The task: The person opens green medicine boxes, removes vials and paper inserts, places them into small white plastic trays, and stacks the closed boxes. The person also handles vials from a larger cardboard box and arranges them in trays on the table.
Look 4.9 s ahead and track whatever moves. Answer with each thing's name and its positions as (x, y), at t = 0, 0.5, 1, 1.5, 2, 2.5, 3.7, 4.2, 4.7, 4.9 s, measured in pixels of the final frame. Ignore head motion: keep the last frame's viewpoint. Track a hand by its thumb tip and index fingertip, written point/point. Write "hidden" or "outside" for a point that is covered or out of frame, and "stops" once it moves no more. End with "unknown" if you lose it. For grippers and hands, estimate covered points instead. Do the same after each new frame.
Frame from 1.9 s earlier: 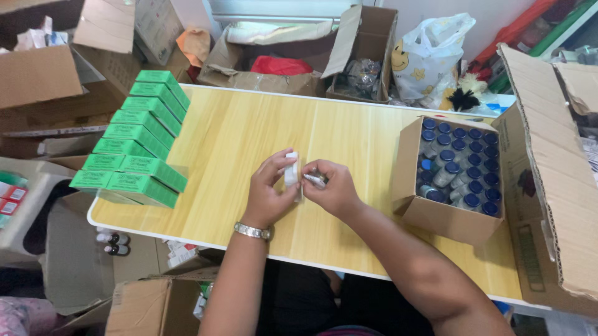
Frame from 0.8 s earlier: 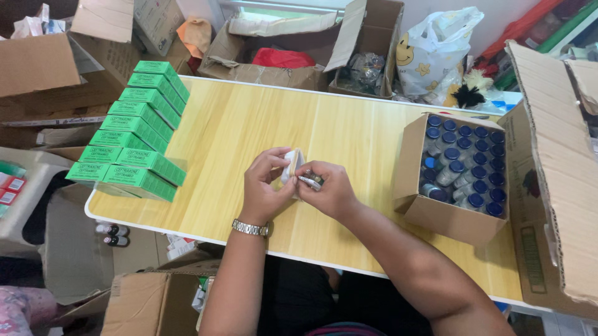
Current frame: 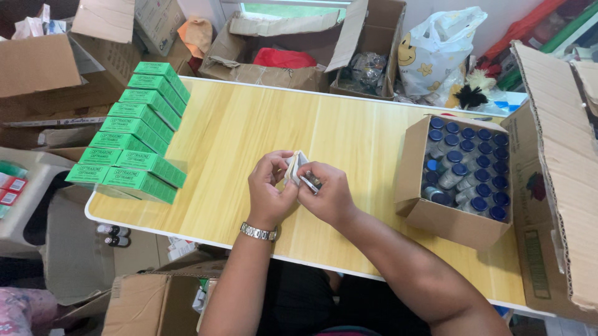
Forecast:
stack of white plastic trays: (292, 168) (261, 160) (267, 152) stops
white plastic tray: (302, 165) (321, 160) (312, 197) stops
folded paper insert: (309, 184) (339, 172) (336, 164) (313, 178) (292, 178) hidden (285, 181) (289, 178) stops
teal-labelled glass ampoule: (315, 180) (346, 169) (336, 167) (327, 165) hidden hidden (326, 203) (326, 203) hidden hidden
blue-capped glass vial: (435, 196) (435, 196) (435, 196) (435, 196) (435, 196) (435, 196) (431, 190) (343, 187) (315, 202) (316, 207)
left hand: (291, 178)/(286, 166) (239, 163)/(230, 153) (283, 166)/(275, 172) (295, 181)/(279, 187) (296, 179)/(291, 167) (274, 173)/(276, 173) (298, 180)/(292, 173) (303, 183)/(296, 171) stops
right hand: (301, 182)/(302, 174) (330, 165)/(332, 160) (328, 150)/(326, 146) (313, 169)/(313, 165) (305, 170)/(303, 168) (300, 187)/(303, 171) (426, 200)/(427, 190) (342, 189)/(351, 175) (310, 206)/(309, 194) (316, 198)/(317, 188)

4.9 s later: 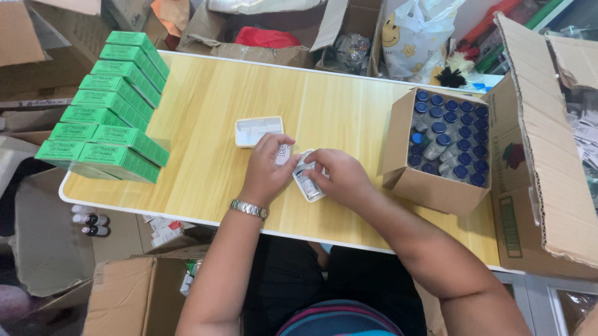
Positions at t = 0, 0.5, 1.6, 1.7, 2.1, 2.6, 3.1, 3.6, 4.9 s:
folded paper insert: (283, 154) hidden (306, 166) stops
blue-capped glass vial: (306, 183) hidden (296, 172) stops
green medicine box: hidden hidden hidden hidden hidden (181, 251) (120, 279) (224, 283) (278, 292)
left hand: (296, 156)/(290, 143) (322, 194)/(317, 164) (158, 335)/(157, 333) outside (176, 271)/(170, 269) (194, 248)/(170, 247) (126, 291)/(47, 297) (196, 304)/(215, 238) (287, 298)/(253, 255)
right hand: (307, 173)/(308, 163) (325, 153)/(323, 149) (232, 317)/(214, 313) (226, 312)/(212, 308) (213, 305)/(202, 300) (238, 303)/(229, 296) (236, 306)/(221, 283) (258, 315)/(256, 311) (298, 282)/(291, 274)

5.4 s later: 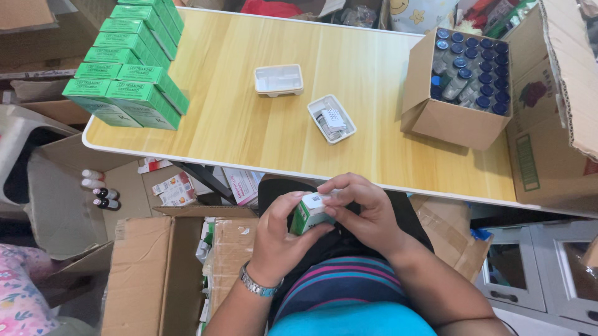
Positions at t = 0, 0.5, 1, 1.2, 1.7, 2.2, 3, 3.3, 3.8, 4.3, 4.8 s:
white plastic tray: (332, 119) (332, 119) (333, 125) (346, 130) (344, 139) (340, 130) (331, 142) (333, 144) (341, 142) (354, 133) (350, 133)
folded paper insert: (334, 119) (334, 119) (338, 123) (342, 128) (352, 141) (345, 129) (329, 141) (331, 143) (351, 122) (355, 119) (360, 116)
teal-labelled glass ampoule: hidden hidden hidden hidden hidden hidden hidden hidden (342, 137) (350, 137) (357, 137)
blue-capped glass vial: (324, 124) (324, 124) (331, 133) (334, 136) (341, 145) (339, 138) hidden hidden (341, 148) (358, 140) (343, 140)
green medicine box: (311, 214) (289, 202) (281, 146) (288, 143) (281, 147) (295, 143) (303, 143) (304, 143) (308, 146) (289, 138) (290, 138)
left hand: (330, 227)/(298, 194) (276, 191)/(254, 179) (269, 144)/(235, 124) (275, 172)/(281, 124) (288, 132)/(283, 121) (299, 164)/(304, 118) (306, 168)/(307, 118) (307, 169)/(309, 121) (310, 168)/(322, 139) (294, 158)/(298, 124) (295, 159)/(298, 124)
right hand: (328, 211)/(329, 205) (338, 161)/(333, 145) (339, 150)/(339, 129) (351, 149)/(353, 132) (341, 153)/(351, 136) (336, 148)/(345, 130) (329, 171)/(322, 141) (338, 164)/(335, 144) (343, 169)/(353, 134) (352, 157)/(363, 131) (367, 124)/(366, 124)

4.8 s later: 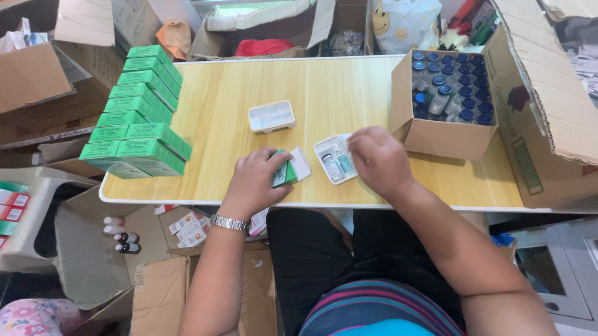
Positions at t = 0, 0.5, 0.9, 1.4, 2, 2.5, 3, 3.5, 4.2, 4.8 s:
white plastic tray: (336, 160) (336, 166) (327, 146) (314, 149) (289, 148) hidden hidden hidden hidden hidden
folded paper insert: (345, 142) (335, 162) (328, 143) (312, 144) (290, 147) hidden hidden hidden hidden hidden
green medicine box: (282, 170) (282, 170) (285, 165) (295, 164) (290, 164) (299, 164) (301, 164) (302, 157) stops
left hand: (289, 189)/(288, 157) (290, 191)/(283, 148) (294, 184)/(281, 144) (308, 180)/(287, 141) (315, 166)/(273, 157) (323, 170)/(281, 157) (322, 171)/(288, 163) (321, 170)/(290, 153) (324, 172)/(298, 157) (320, 168)/(297, 153)
right hand: (351, 150)/(350, 150) (337, 174)/(322, 137) (321, 150)/(329, 125) (305, 151)/(310, 128) (286, 159)/(287, 133) (306, 155)/(320, 124) (303, 153)/(305, 148) (312, 169)/(309, 151) (317, 156)/(318, 150) (311, 168)/(317, 165)

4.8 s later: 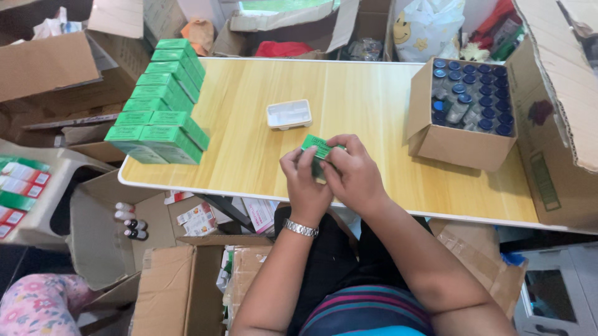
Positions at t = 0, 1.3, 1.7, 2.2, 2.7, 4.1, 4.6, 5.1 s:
stack of white plastic trays: (289, 114) (289, 114) (289, 114) (317, 110) (326, 126) (325, 133) (332, 130) (332, 126)
green medicine box: (317, 152) (178, 114) stops
left hand: (332, 166)/(312, 148) (214, 166)/(173, 160) (230, 173)/(186, 162) (311, 130)/(281, 112) (333, 135)/(319, 110) (333, 141)/(317, 112) (339, 136)/(329, 114) (338, 133)/(326, 120)
right hand: (325, 165)/(331, 162) (185, 107)/(186, 109) (206, 125)/(201, 109) (316, 127)/(326, 115) (341, 141)/(337, 138) (341, 142)/(334, 130) (334, 135)/(333, 135) (338, 129)/(341, 133)

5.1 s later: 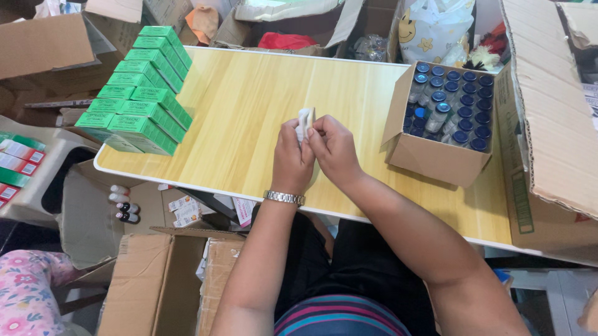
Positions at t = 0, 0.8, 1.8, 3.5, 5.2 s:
stack of white plastic trays: (305, 126) (280, 133) (275, 132) (275, 132) hidden
white plastic tray: hidden (320, 154) (312, 141) (313, 141) (314, 160)
left hand: (309, 134)/(299, 119) (260, 129)/(248, 118) (442, 114)/(442, 101) outside outside
right hand: (309, 129)/(313, 133) (315, 130)/(323, 135) (318, 131)/(322, 124) (315, 145)/(319, 125) (328, 137)/(318, 125)

